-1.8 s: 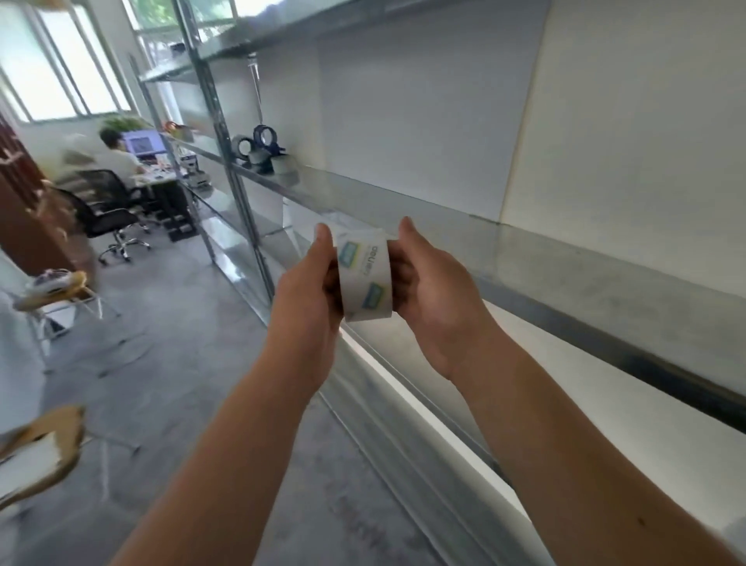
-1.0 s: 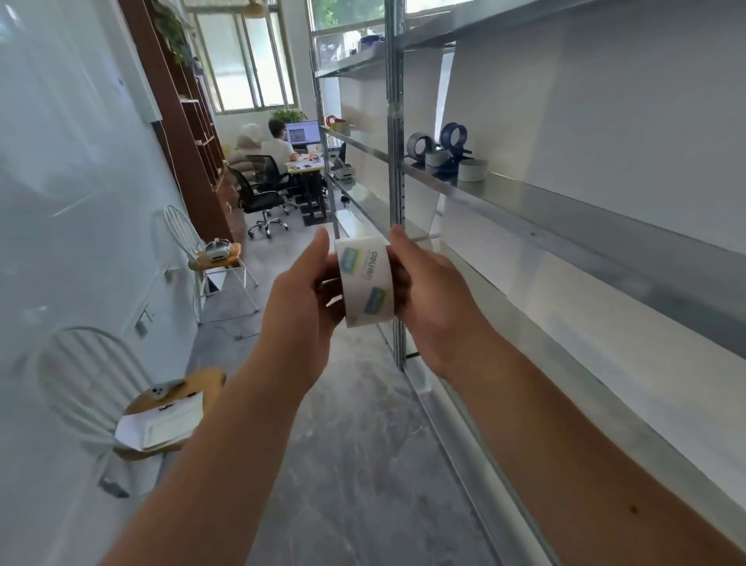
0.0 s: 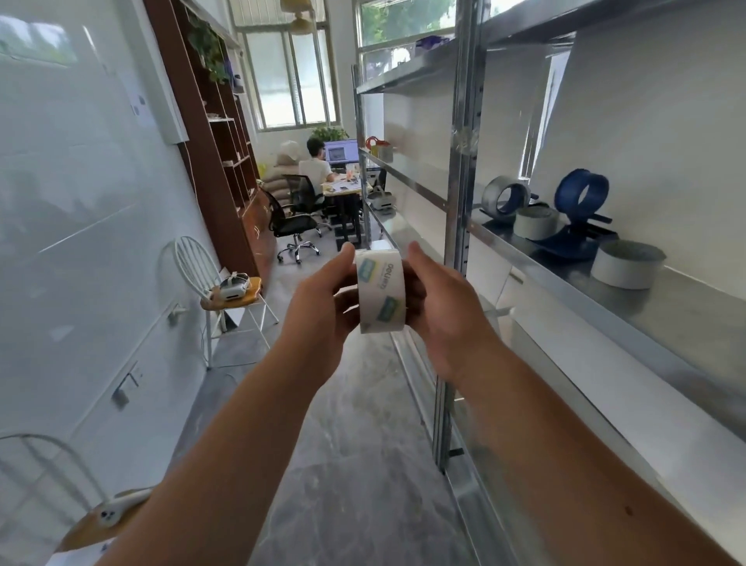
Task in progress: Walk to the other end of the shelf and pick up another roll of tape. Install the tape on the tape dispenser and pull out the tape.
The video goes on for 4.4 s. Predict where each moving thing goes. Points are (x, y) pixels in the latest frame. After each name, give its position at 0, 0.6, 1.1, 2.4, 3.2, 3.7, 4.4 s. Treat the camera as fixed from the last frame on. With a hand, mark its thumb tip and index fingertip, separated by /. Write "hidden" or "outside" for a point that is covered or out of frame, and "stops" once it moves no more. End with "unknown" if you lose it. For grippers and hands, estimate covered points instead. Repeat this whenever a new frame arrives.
clear tape roll with printed core: (381, 291) (371, 221) (459, 210) (592, 194) (574, 193) (548, 172) (539, 170)
blue tape dispenser: (578, 219) (578, 219) (578, 219) (570, 223) (558, 228) (554, 161) (571, 140)
left hand: (347, 247)/(377, 260) (360, 200)/(373, 207) (456, 184)/(473, 195) (590, 164)/(592, 177) (580, 176)/(581, 182) (556, 147)/(570, 172) (533, 187)/(538, 185)
right hand: (413, 246)/(378, 272) (389, 198)/(374, 210) (482, 189)/(476, 195) (615, 170)/(603, 178) (577, 175)/(577, 186) (540, 183)/(547, 174) (547, 142)/(556, 179)

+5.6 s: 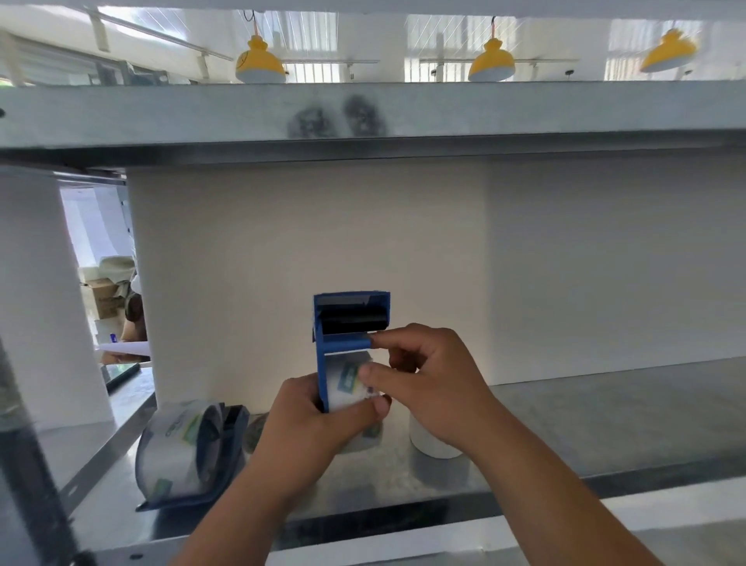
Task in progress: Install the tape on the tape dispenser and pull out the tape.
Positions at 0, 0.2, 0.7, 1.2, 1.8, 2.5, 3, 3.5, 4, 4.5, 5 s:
clear tape roll with printed core: (352, 391) (354, 390) (355, 383) (366, 402) (385, 403) (395, 416) (389, 414) (371, 400) (355, 397) (342, 372) (349, 384)
blue tape dispenser: (345, 338) (347, 334) (343, 322) (353, 345) (368, 345) (373, 357) (365, 354) (347, 339) (346, 333) (323, 319) (364, 418)
left hand: (390, 399)/(377, 395) (384, 389)/(374, 385) (386, 381)/(385, 371) (400, 430)/(394, 404) (394, 424)/(391, 399) (391, 429)/(409, 408) (384, 425)/(402, 409) (345, 410)/(380, 391) (328, 400)/(376, 374) (333, 382)/(355, 353) (319, 338)/(316, 396)
right hand: (358, 366)/(357, 347) (364, 345)/(367, 360) (376, 321)/(364, 329) (379, 323)/(368, 333) (386, 251)/(383, 267) (389, 236)/(384, 252) (392, 232)/(386, 247) (384, 315)/(373, 320) (381, 337)/(361, 332) (361, 307)/(341, 335) (359, 392)/(348, 374)

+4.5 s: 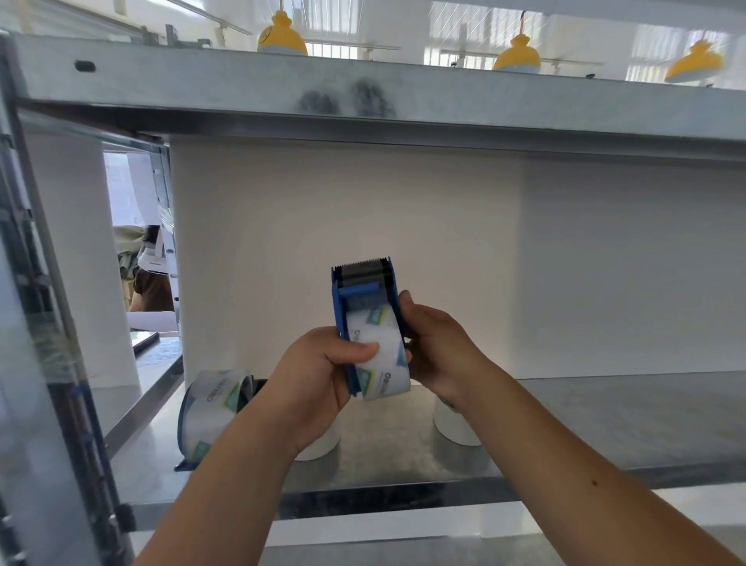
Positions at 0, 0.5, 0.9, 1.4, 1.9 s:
clear tape roll with printed core: (379, 352) (382, 365) (386, 379) (384, 400) (387, 406)
blue tape dispenser: (362, 300) (396, 399) (398, 419) (387, 443) (389, 447)
left hand: (378, 360)/(393, 336) (362, 318)/(353, 374) (362, 327)/(355, 376) (362, 347)/(354, 400) (368, 348)/(356, 398)
right hand: (399, 291)/(373, 318) (388, 374)/(376, 357) (389, 390)/(373, 396) (409, 411)/(403, 416) (428, 380)/(423, 391)

